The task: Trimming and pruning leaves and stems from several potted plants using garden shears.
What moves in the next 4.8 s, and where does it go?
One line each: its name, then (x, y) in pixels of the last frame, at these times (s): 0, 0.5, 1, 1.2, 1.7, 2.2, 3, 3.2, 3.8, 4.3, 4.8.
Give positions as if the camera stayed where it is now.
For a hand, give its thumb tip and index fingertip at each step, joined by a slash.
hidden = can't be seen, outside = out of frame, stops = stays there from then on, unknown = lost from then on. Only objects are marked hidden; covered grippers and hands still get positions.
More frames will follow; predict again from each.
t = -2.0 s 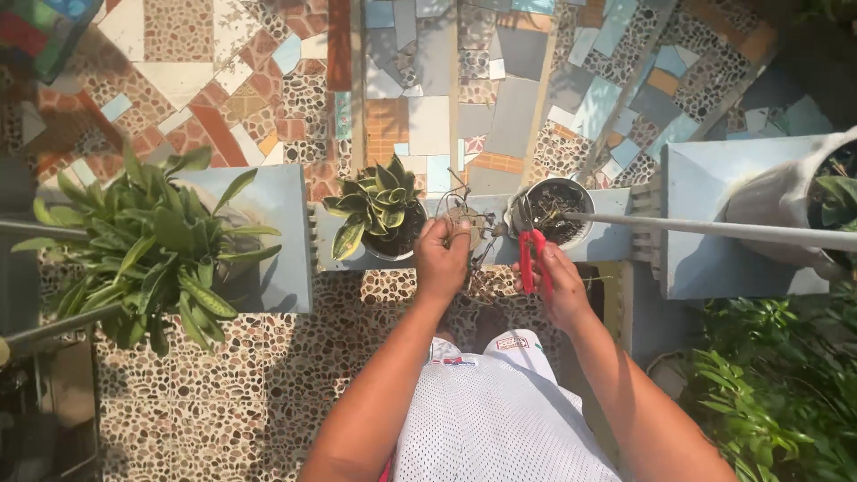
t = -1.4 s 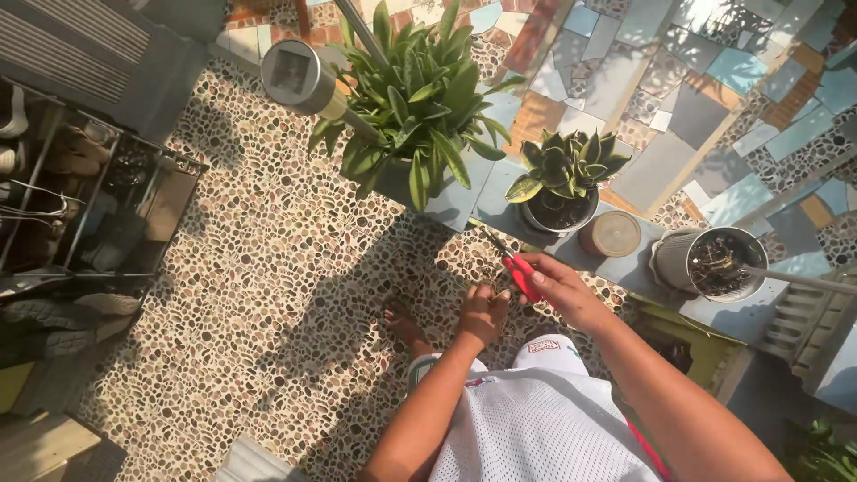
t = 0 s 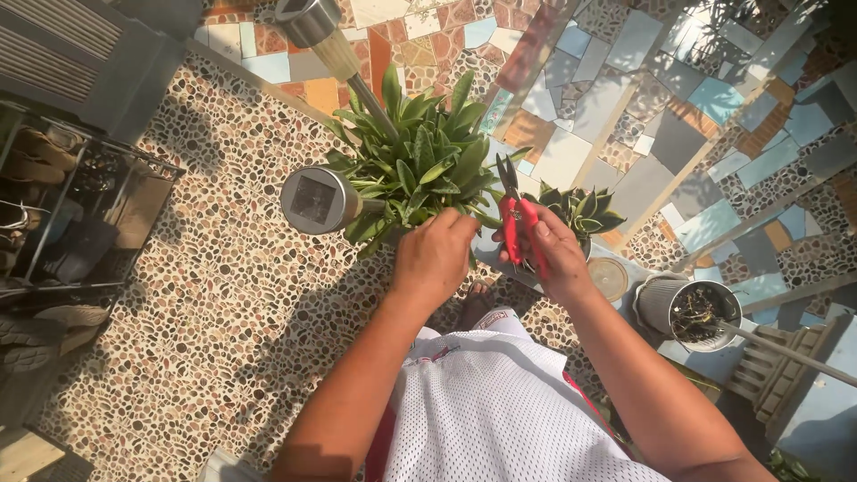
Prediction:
red-handled garden shears: (517, 214) (451, 213) (352, 244) (318, 246) (322, 221) (333, 231) (316, 233) (326, 236) (326, 254) (344, 247) (352, 248)
left hand: (465, 241)/(470, 231) (369, 253)/(365, 249) (297, 180)/(306, 174) (325, 208)/(340, 198) (302, 164)/(322, 141) (338, 197)/(349, 189) (300, 213)/(313, 210) (329, 202)/(340, 201) (350, 183)/(351, 194) (340, 184)/(356, 173) (321, 195)/(347, 171)
right hand: (541, 225)/(512, 204) (465, 244)/(448, 200) (336, 259)/(368, 239) (301, 266)/(335, 244) (314, 225)/(334, 216) (324, 238)/(336, 234) (320, 233)/(320, 230) (323, 234)/(329, 236) (323, 256)/(326, 252) (339, 244)/(349, 255) (359, 245)/(356, 248)

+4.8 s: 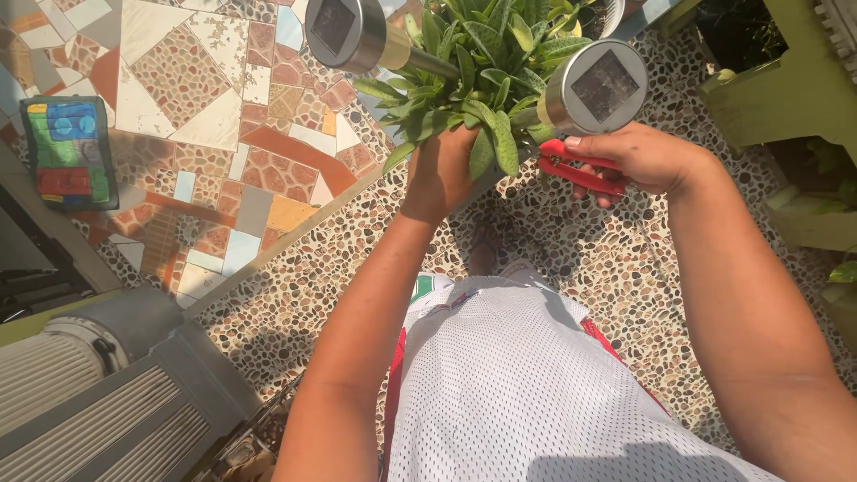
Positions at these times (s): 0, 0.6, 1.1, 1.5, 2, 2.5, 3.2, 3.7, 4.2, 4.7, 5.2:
red-handled garden shears: (562, 158) (455, 206) (203, 51) outside outside outside outside outside outside outside outside
left hand: (500, 159)/(496, 113) (405, 185)/(401, 176) (179, 89)/(186, 88) outside outside outside outside outside outside outside outside
right hand: (572, 142)/(557, 160) (458, 191)/(465, 221) (205, 65)/(210, 83) outside outside outside outside outside outside outside outside

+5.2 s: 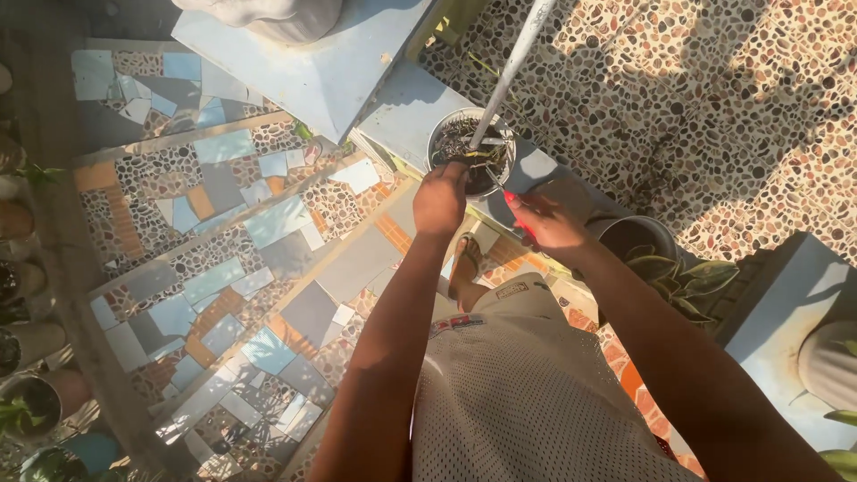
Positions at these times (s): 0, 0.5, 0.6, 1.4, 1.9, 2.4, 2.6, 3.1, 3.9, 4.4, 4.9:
red-handled garden shears: (514, 205) (489, 188) (488, 187) (483, 190) (489, 195) (492, 201) (486, 196) (488, 192) (471, 203) (479, 206) (485, 212)
bunch of thin dried stems: hidden hidden hidden hidden (419, 147) (399, 189) hidden hidden hidden hidden hidden
left hand: (464, 176)/(462, 168) (446, 155)/(443, 154) (447, 155)/(443, 155) (444, 162)/(444, 161) (410, 144)/(411, 144) (407, 200)/(389, 187) (421, 170)/(403, 140) (437, 159)/(437, 148) (461, 152)/(463, 130) (459, 171)/(466, 162) (474, 179)/(478, 169)
right hand: (516, 198)/(508, 207) (499, 171)/(482, 179) (493, 169)/(478, 188) (489, 170)/(472, 193) (491, 180)/(484, 199) (496, 191)/(490, 206) (491, 186)/(483, 197) (497, 185)/(485, 189) (480, 198)/(472, 200) (490, 202)/(479, 205) (497, 211)/(486, 211)

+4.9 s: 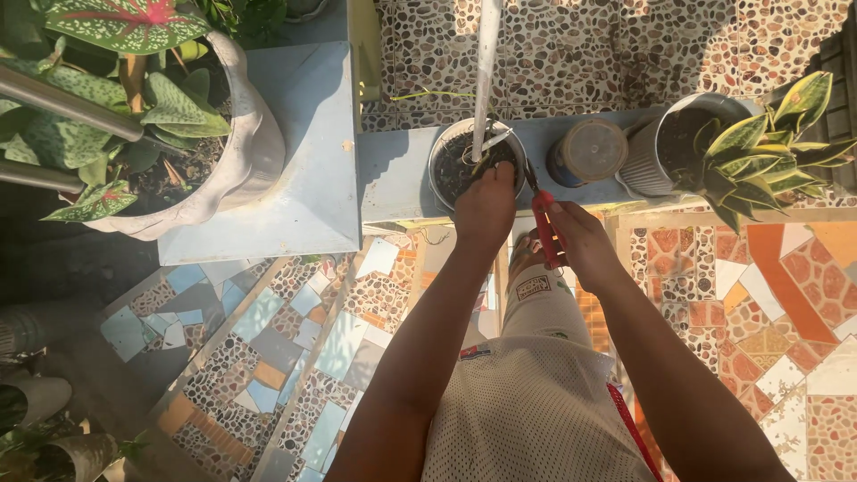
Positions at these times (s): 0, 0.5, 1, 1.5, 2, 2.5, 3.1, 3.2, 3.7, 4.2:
red-handled garden shears: (542, 212) (403, 242) (290, 100) (284, 69) (218, 173) (194, 211) (227, 144) (223, 140) (249, 136) (214, 246)
left hand: (505, 191)/(502, 179) (290, 272)/(285, 248) (152, 49)/(113, 42) (131, 38)/(103, 17) (315, 346)/(271, 277) (111, 216)/(118, 202) (153, 198)/(168, 193) (147, 204)/(161, 197) (190, 190)/(202, 185) (200, 364)/(203, 336)
right hand: (556, 203)/(540, 210) (417, 252)/(399, 238) (305, 92)/(278, 84) (310, 65)/(272, 55) (247, 220)/(219, 145) (199, 242)/(205, 187) (247, 178)/(237, 126) (247, 174)/(234, 123) (264, 162)/(263, 117) (225, 295)/(225, 226)

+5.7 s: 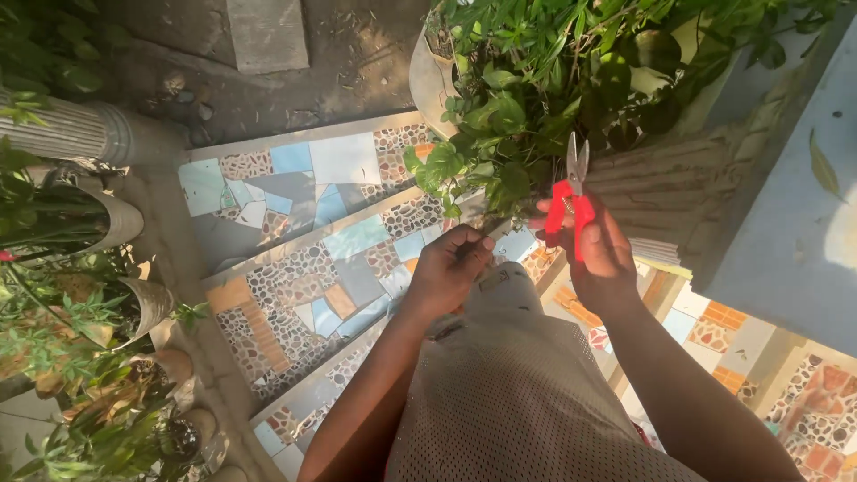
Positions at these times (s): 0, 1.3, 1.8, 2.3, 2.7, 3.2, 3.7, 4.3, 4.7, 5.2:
red-handled garden shears: (572, 201) (527, 222) (513, 216) (509, 219) (501, 223) (492, 223) (492, 221) (493, 223) (495, 213) (486, 206)
bunch of thin dried stems: (479, 236) hidden (558, 243) (558, 243) (558, 243) (558, 243) (558, 243) (558, 243) hidden hidden
left hand: (488, 243)/(486, 252) (521, 213)/(526, 213) (513, 195)/(519, 191) (481, 215)/(483, 210) (497, 196)/(501, 196) (504, 187)/(508, 186) (485, 185)/(493, 183) (487, 183)/(494, 185) (490, 178)/(495, 179) (467, 183)/(470, 179)
right hand: (593, 234)/(564, 194) (526, 229)/(520, 225) (515, 217)/(515, 212) (507, 222)/(509, 216) (503, 226)/(503, 220) (505, 218)/(497, 217) (503, 211)/(500, 207) (504, 215)/(501, 212) (497, 213)/(499, 211) (488, 200)/(488, 204)

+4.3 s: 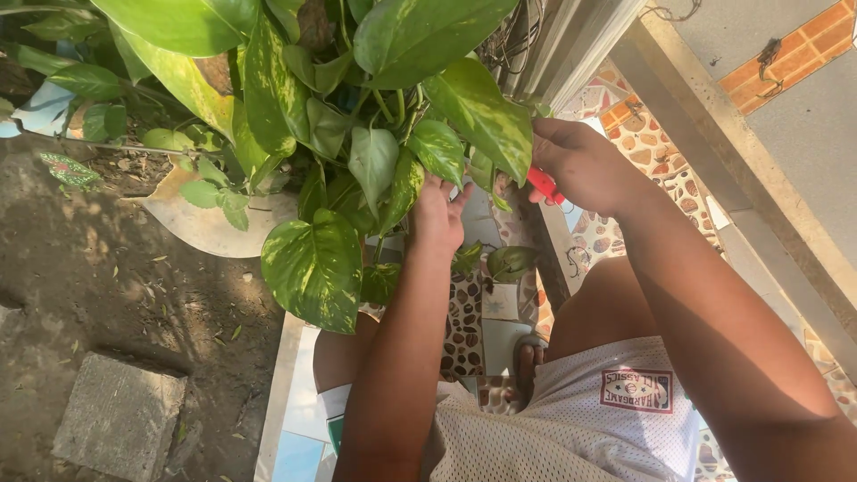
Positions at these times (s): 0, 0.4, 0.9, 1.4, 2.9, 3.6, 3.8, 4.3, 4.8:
red-handled garden shears: (538, 179) (511, 165) (484, 182) (476, 182) (450, 175) (517, 169) (515, 199) (439, 218) (402, 231)
left hand: (429, 166)/(441, 151) (425, 160)/(432, 151) (413, 211)/(408, 201) (382, 142)/(378, 113) (358, 110)/(376, 119) (404, 134)/(427, 140) (421, 181)/(417, 177) (409, 227)/(405, 227) (403, 236)/(399, 239)
right hand: (530, 137)/(515, 148) (515, 160)/(509, 153) (470, 170)/(478, 177) (492, 190)/(455, 170) (448, 150)/(440, 176) (507, 154)/(505, 158) (500, 198)/(505, 183) (444, 235)/(437, 197) (423, 231)/(414, 214)

